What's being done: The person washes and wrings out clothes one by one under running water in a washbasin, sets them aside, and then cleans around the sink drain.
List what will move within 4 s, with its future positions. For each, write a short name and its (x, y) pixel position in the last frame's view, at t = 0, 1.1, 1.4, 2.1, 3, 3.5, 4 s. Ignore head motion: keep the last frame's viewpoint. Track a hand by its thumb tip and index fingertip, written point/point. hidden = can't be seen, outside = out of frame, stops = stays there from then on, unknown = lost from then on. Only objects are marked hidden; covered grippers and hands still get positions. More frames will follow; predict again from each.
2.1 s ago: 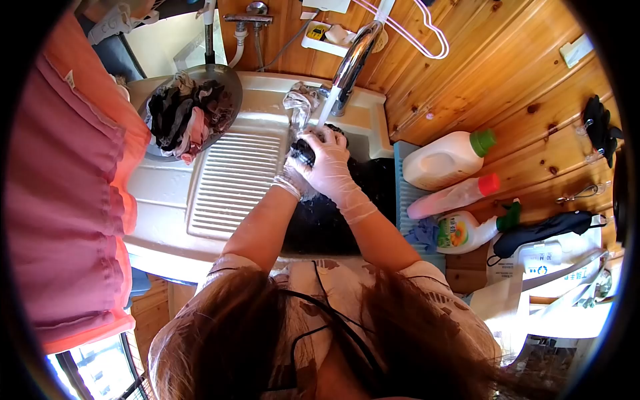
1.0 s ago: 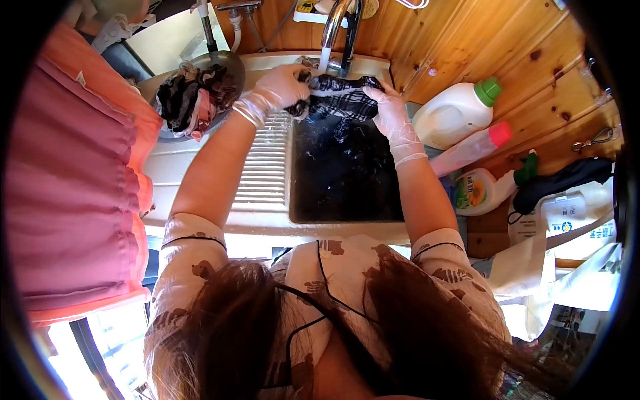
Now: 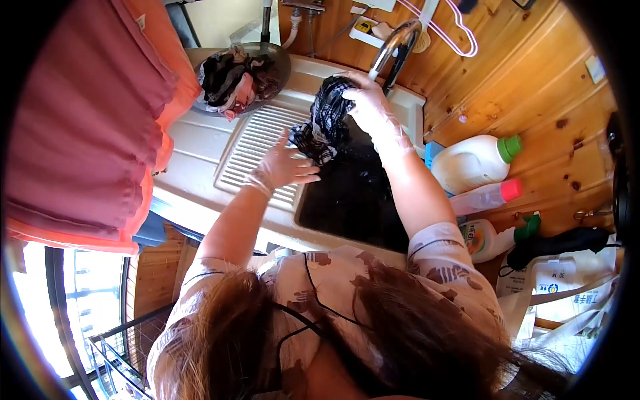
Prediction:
black-and-white plaid garment: (326, 118) (293, 118) (277, 158) (340, 127) (322, 119) (271, 154) (293, 111)
metal pan with pile of clothes: (240, 80) (240, 80) (240, 80) (232, 72) (231, 66) stops
left hand: (285, 129)/(308, 151) (284, 132)/(289, 114) (262, 166)/(280, 141) (237, 92)/(250, 95) (302, 114)/(337, 118) (269, 140)/(277, 125) (293, 110)/(290, 108)
right hand: (341, 91)/(335, 76) (293, 128)/(298, 126) (288, 164)/(286, 150) (349, 156)/(357, 139) (326, 100)/(320, 95) (286, 161)/(296, 137) (297, 114)/(299, 107)

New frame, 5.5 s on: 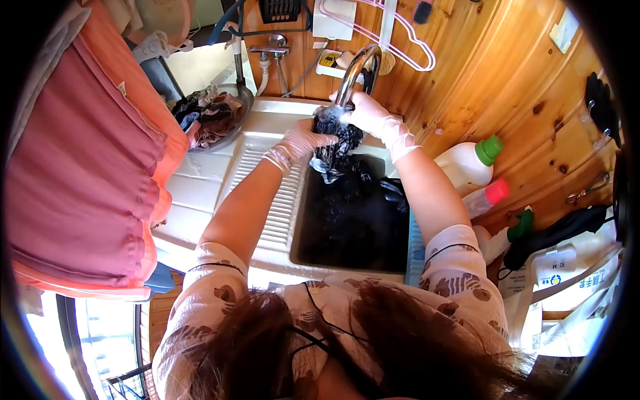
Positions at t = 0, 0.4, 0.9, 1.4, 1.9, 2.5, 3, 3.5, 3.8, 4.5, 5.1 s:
black-and-white plaid garment: (334, 142) (335, 143) (330, 155) (323, 152) (329, 161) (310, 150) (335, 163) (346, 169) (349, 170) (296, 175) (192, 105)
left hand: (338, 140)/(330, 131) (314, 123)/(311, 113) (325, 127)/(328, 107) (301, 115)/(310, 116) (319, 150)/(341, 161) (297, 145)/(329, 145) (328, 157)/(349, 157) (361, 172)/(368, 179) (370, 198)/(369, 188) (308, 195)/(300, 175) (203, 118)/(186, 95)
right hand: (336, 114)/(332, 104) (340, 123)/(340, 114) (332, 133)/(332, 123) (341, 119)/(336, 110) (350, 106)/(340, 105) (326, 167)/(314, 153) (374, 161)/(361, 146) (362, 152)/(348, 142) (346, 166)/(353, 161) (307, 150)/(305, 148) (339, 187)/(353, 162)

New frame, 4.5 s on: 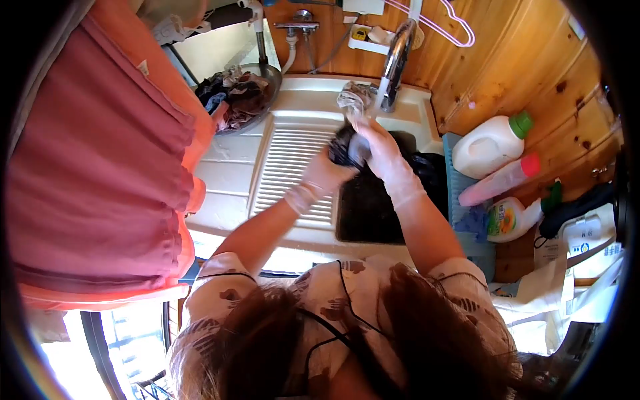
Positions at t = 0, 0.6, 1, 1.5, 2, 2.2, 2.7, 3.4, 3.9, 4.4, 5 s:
black-and-white plaid garment: (346, 148) (215, 86) stops
black garment: hidden (382, 166) (377, 159) (395, 114) (362, 138) (354, 139) (388, 144) (392, 120) (359, 77) (347, 127) (369, 131)
left hand: (357, 169)/(345, 149) (228, 99)/(209, 76) (285, 100)/(272, 79) (355, 133)/(379, 144) (343, 129)/(356, 124) (369, 137)/(362, 134) (359, 124)/(352, 124) (299, 37)/(300, 49) outside (273, 94)/(281, 94) (339, 162)/(333, 151)
right hand: (356, 123)/(352, 121) (377, 162)/(387, 136) (375, 171)/(374, 169) (413, 91)/(406, 73) (353, 156)/(353, 133) (344, 147)/(345, 133) (411, 109)/(417, 117) (431, 107)/(431, 100) (349, 153)/(352, 105) (378, 103)/(378, 100) (381, 98)/(372, 83)

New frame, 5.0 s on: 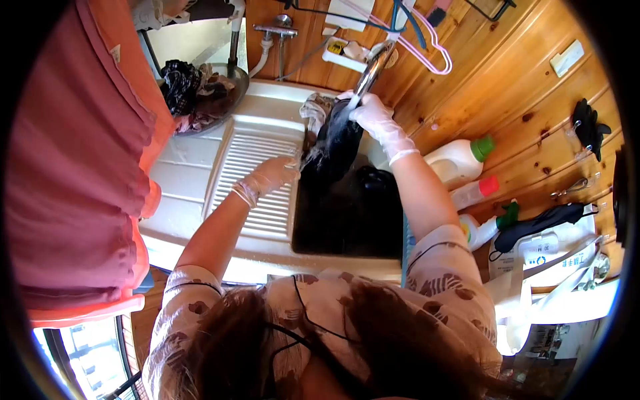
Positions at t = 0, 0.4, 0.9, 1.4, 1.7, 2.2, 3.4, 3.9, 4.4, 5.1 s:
black garment: (332, 145) (341, 119) (341, 128) (338, 131) (339, 139) (346, 150) (338, 144) (332, 141) (355, 138) (320, 200)
left hand: (300, 174)/(293, 162) (347, 155)/(333, 124) (350, 173)/(350, 164) (334, 160)/(351, 170) (310, 138)/(339, 131) (347, 134)/(362, 132) (331, 149)/(340, 154) (321, 129)/(338, 122) (353, 147)/(352, 147) (341, 244)/(339, 237)
right hand: (348, 114)/(340, 98) (352, 99)/(349, 91) (365, 94)/(356, 87) (342, 99)/(346, 92) (346, 134)/(344, 111) (384, 153)/(364, 146) (336, 112)/(344, 106) (330, 177)/(322, 145) (340, 147)/(340, 138) (305, 203)/(307, 203)

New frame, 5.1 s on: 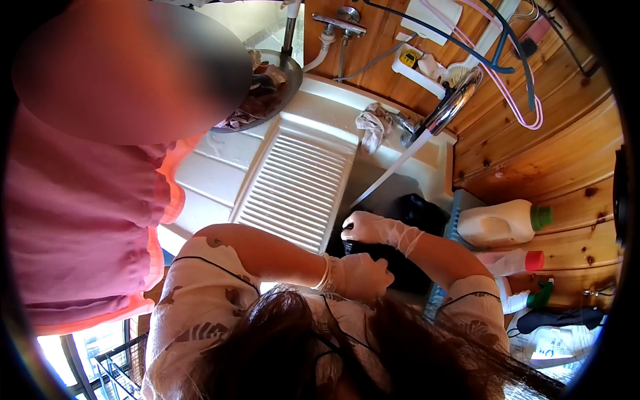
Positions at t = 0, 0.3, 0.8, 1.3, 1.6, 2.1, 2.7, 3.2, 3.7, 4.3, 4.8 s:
black garment: (360, 247) (316, 159) (270, 70) (275, 73) (278, 74) (282, 77) stops
black garment: hidden hidden hidden (370, 247) (367, 256) (398, 254) (419, 236) (415, 212) (426, 184) (404, 184) (418, 212)
left hand: (370, 291)/(370, 282) (331, 207)/(326, 203) (278, 109)/(276, 86) (349, 194)/(347, 181) (350, 205)/(349, 196) (360, 194)/(354, 192) (376, 205)/(378, 192) (367, 189)/(369, 175) (353, 74)/(345, 83) (372, 71)/(383, 86) (371, 156)/(380, 160)
right hand: (343, 234)/(345, 231) (299, 132)/(305, 127) (274, 85)/(280, 73) (368, 203)/(384, 184) (360, 241)/(358, 234) (382, 225)/(378, 215) (380, 211)/(392, 193) (396, 149)/(402, 154) (434, 170)/(439, 156) (400, 175)/(391, 146) (415, 167)/(421, 158)

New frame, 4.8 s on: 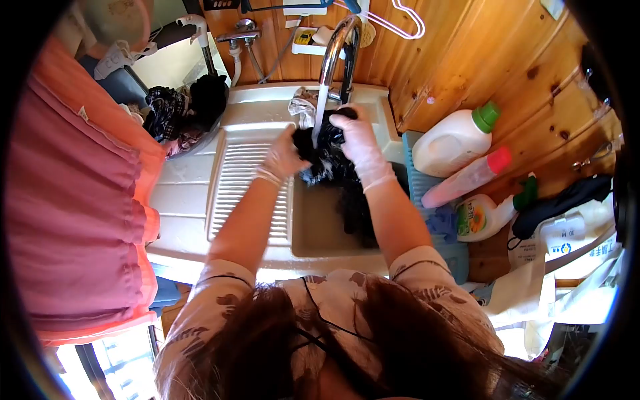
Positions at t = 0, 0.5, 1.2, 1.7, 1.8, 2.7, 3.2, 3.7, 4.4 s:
black garment: (324, 148) (320, 156) (307, 155) (309, 126) (320, 125) (299, 130) (332, 139) (364, 152) (265, 170)
left hand: (297, 129)/(309, 131) (315, 142)/(322, 140) (308, 160)/(302, 160) (323, 143)/(309, 126) (313, 132)/(308, 125) (329, 143)/(318, 114) (336, 136)/(359, 135) (383, 166)/(384, 175) (292, 181)/(277, 162)
right hand: (331, 121)/(334, 111) (309, 129)/(318, 133) (302, 135)/(305, 122) (325, 111)/(318, 97) (343, 108)/(339, 94) (318, 116)/(306, 97) (373, 129)/(356, 122) (367, 139)/(365, 134) (277, 154)/(278, 147)

